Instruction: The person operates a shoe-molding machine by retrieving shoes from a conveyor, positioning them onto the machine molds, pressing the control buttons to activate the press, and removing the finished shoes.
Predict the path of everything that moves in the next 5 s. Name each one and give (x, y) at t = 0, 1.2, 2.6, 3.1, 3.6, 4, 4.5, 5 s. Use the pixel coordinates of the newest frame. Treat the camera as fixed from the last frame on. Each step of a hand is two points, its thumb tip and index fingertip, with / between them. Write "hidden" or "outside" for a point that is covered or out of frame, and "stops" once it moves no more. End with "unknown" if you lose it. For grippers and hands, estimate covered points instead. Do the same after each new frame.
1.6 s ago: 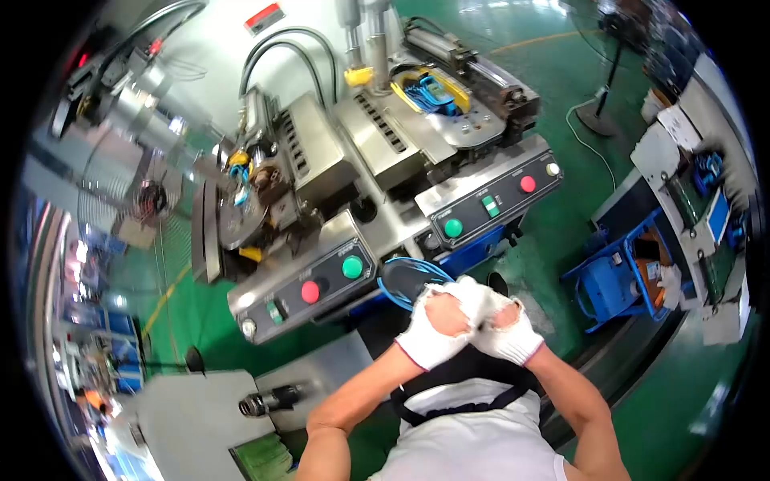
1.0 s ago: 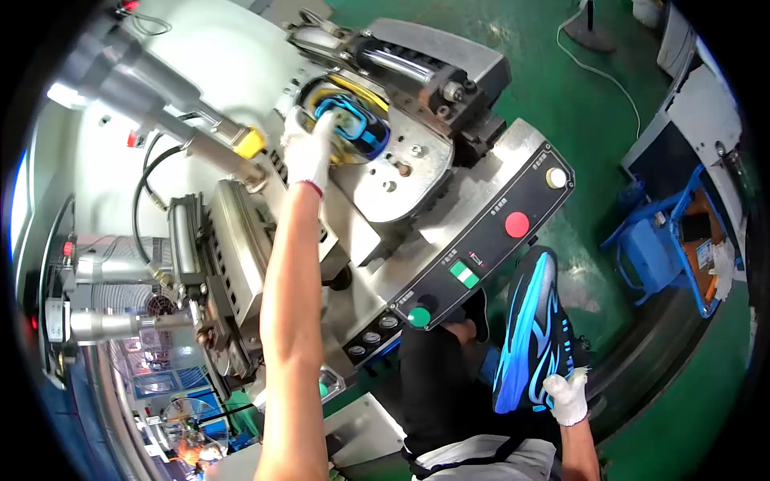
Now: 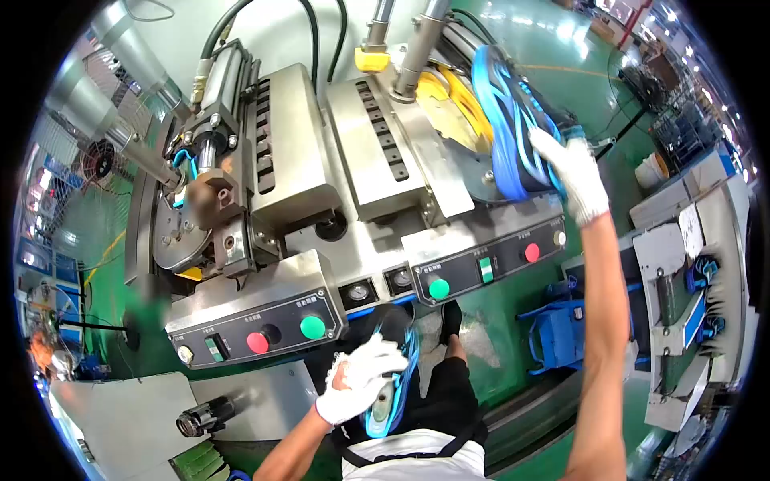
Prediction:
blue and black sneaker: (517, 123) (471, 77) stops
blue and black sneaker: (390, 370) (386, 381) (706, 348) stops
blue and black sneaker: (183, 174) (183, 174) (183, 174) (183, 174) (183, 174) (183, 174) (183, 174) (215, 197)
blue and black sneaker: hidden hidden hidden outside outside (269, 473) (257, 476) (396, 373)
left hand: (384, 378)/(405, 366) (383, 382)/(392, 367) (384, 400)/(384, 390) (268, 466)/(263, 462) outside (284, 476)/(265, 478) (285, 474)/(261, 453) (199, 224)/(185, 202)
right hand: (532, 143)/(547, 138) (431, 344)/(469, 295) (636, 362)/(643, 367) (386, 367)/(386, 342) (371, 382)/(367, 357) (309, 431)/(293, 408) (295, 471)/(259, 443) (428, 418)/(420, 371)

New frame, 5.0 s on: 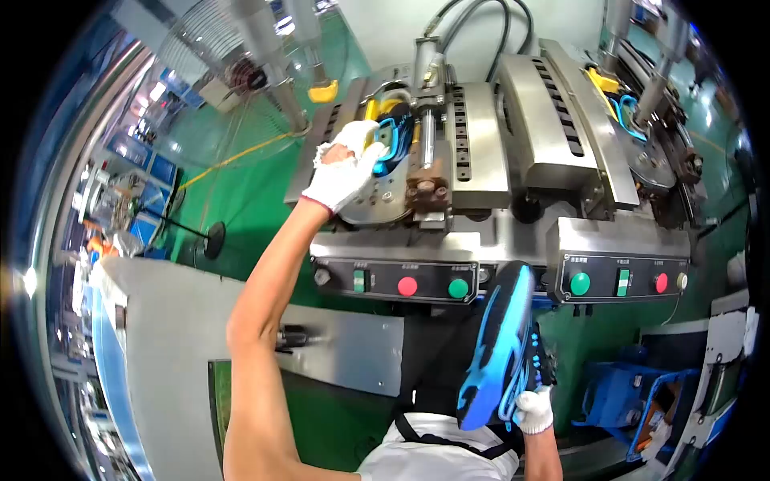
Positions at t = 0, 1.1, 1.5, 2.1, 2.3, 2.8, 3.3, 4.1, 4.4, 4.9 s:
blue and black sneaker: (391, 138) (318, 337) (329, 345) (325, 338) (332, 351) (430, 382) (682, 437) hidden hidden hidden
blue and black sneaker: (503, 349) (395, 176) (386, 141) (371, 122) stops
left hand: (382, 151)/(372, 129) (308, 357)/(287, 340) (338, 374)/(322, 356) (343, 359)/(326, 341) (338, 362)/(331, 344) (422, 365)/(422, 360) outside (405, 376)/(402, 367) (311, 437)/(306, 436) (276, 480)/outside
right hand: (513, 399)/(519, 356) (415, 202)/(418, 191) (372, 124)/(380, 121) (336, 177)/(358, 140) (392, 306)/(400, 255) (444, 430)/(468, 370) (653, 450)/(664, 449) (647, 368)/(651, 371) (528, 362)/(545, 343) (526, 345)/(540, 319)

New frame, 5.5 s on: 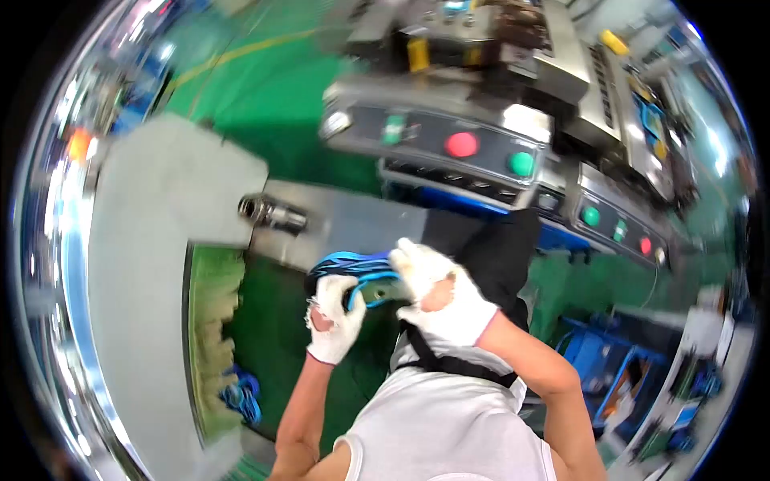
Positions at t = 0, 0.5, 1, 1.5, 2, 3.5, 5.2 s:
blue and black sneaker: (651, 120) (651, 120) (642, 119) (683, 131) (526, 251) (520, 258) hidden
blue and black sneaker: (361, 279) (634, 322) (610, 311) (637, 305) (687, 138) hidden hidden
left hand: (360, 298)/(357, 287) (659, 222)/(682, 191) (658, 118)/(653, 98) (691, 104)/(694, 97) (523, 267)/(544, 268) (515, 265)/(536, 267) (332, 307)/(323, 306)
right hand: (411, 298)/(409, 257) (603, 343)/(607, 323) (584, 346)/(576, 343) (616, 335)/(615, 329) (690, 151)/(693, 158) (565, 187)/(595, 166) (587, 342)/(594, 340)

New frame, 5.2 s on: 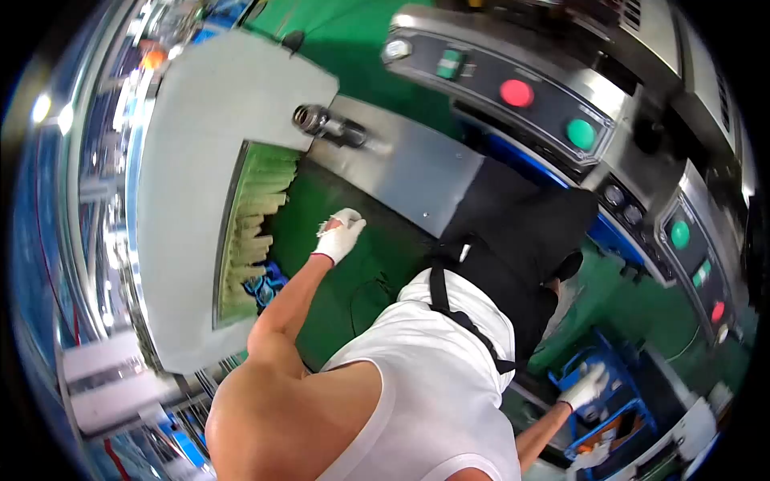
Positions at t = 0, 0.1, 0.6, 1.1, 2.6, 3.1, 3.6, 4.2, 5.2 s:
blue and black sneaker: outside outside outside outside outside outside outside outside (378, 140)
blue and black sneaker: (269, 286) (269, 286) (274, 292) (301, 243) (593, 253) (584, 241) (588, 267) (619, 177) outside
left hand: (363, 224)/(356, 220) (330, 237)/(323, 235) (263, 291)/(255, 301) (305, 256)/(301, 250) outside outside outside (417, 44)/outside (384, 185)/(375, 159)
right hand: (598, 368)/(606, 371) (593, 327)/(605, 328) (618, 322)/(632, 313) (460, 233)/(478, 193) (607, 268)/(611, 267) (604, 256)/(609, 255) (597, 298)/(610, 284) (618, 235)/(643, 213) outside

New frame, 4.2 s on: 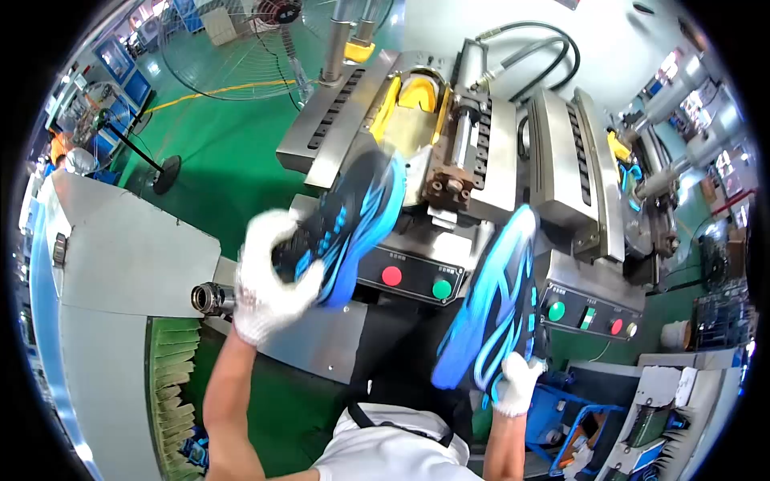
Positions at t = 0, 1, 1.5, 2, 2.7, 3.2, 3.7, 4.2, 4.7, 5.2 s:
blue and black sneaker: (345, 228) (284, 321) (303, 339) (504, 412) (664, 428) (671, 424) stops
blue and black sneaker: (493, 307) (404, 123) (427, 89) stops
blue and black sneaker: hidden hidden hidden hidden hidden hidden (196, 453) (208, 450) (236, 410) (468, 402)
left hand: (314, 264)/(294, 221) (290, 353)/(276, 331) (302, 339)/(300, 330) (501, 412)/(512, 406) (502, 412)/(524, 400) (478, 392)/(493, 373) (251, 396)/(245, 390) (198, 456)/(197, 462) (240, 397)/(235, 396) (460, 402)/(474, 388)
right hand: (503, 355)/(519, 325) (382, 104)/(402, 106) (417, 308)/(431, 267) (452, 441)/(497, 410) (663, 419)/(660, 429) (572, 399)/(576, 398) (436, 353)/(443, 328) (421, 340)/(425, 317) (371, 389)/(363, 360) (432, 395)/(446, 368)

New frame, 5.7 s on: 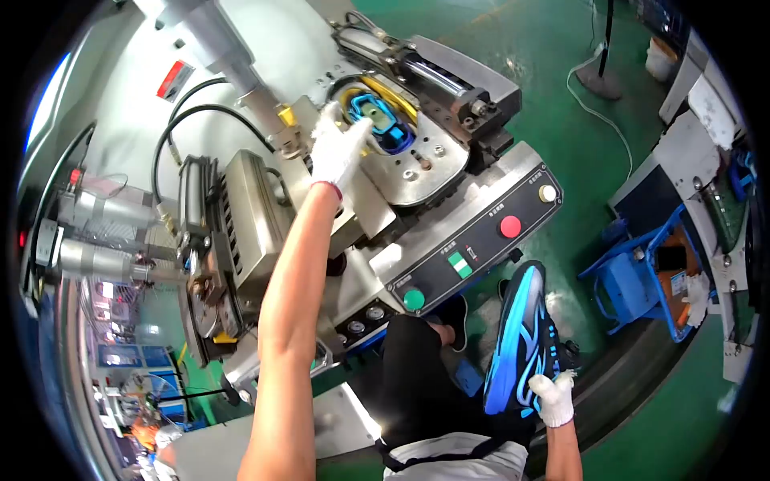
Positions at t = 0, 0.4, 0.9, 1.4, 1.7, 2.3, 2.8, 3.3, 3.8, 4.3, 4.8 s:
blue and black sneaker: (379, 120) (384, 117) (375, 355) (382, 374) (387, 385) (398, 408) (694, 378) hidden hidden hidden hidden
blue and black sneaker: (523, 340) (531, 310) (480, 229) (370, 120) (357, 125) (341, 119) (341, 119) (341, 119) hidden hidden hidden
left hand: (366, 123)/(334, 105) (361, 86)/(357, 77) (339, 369)/(346, 364) (371, 412)/(378, 401) (377, 413)/(385, 403) (394, 408)/(402, 395) unknown
right hand: (527, 384)/(531, 379) (534, 363)/(546, 374) (508, 265)/(520, 242) (354, 127)/(371, 100) (347, 140)/(366, 108) (404, 358)/(416, 308) (607, 453)/(659, 439) (729, 284)/(735, 277) (581, 332)/(594, 317) (441, 352)/(444, 323) (474, 311)/(468, 285)

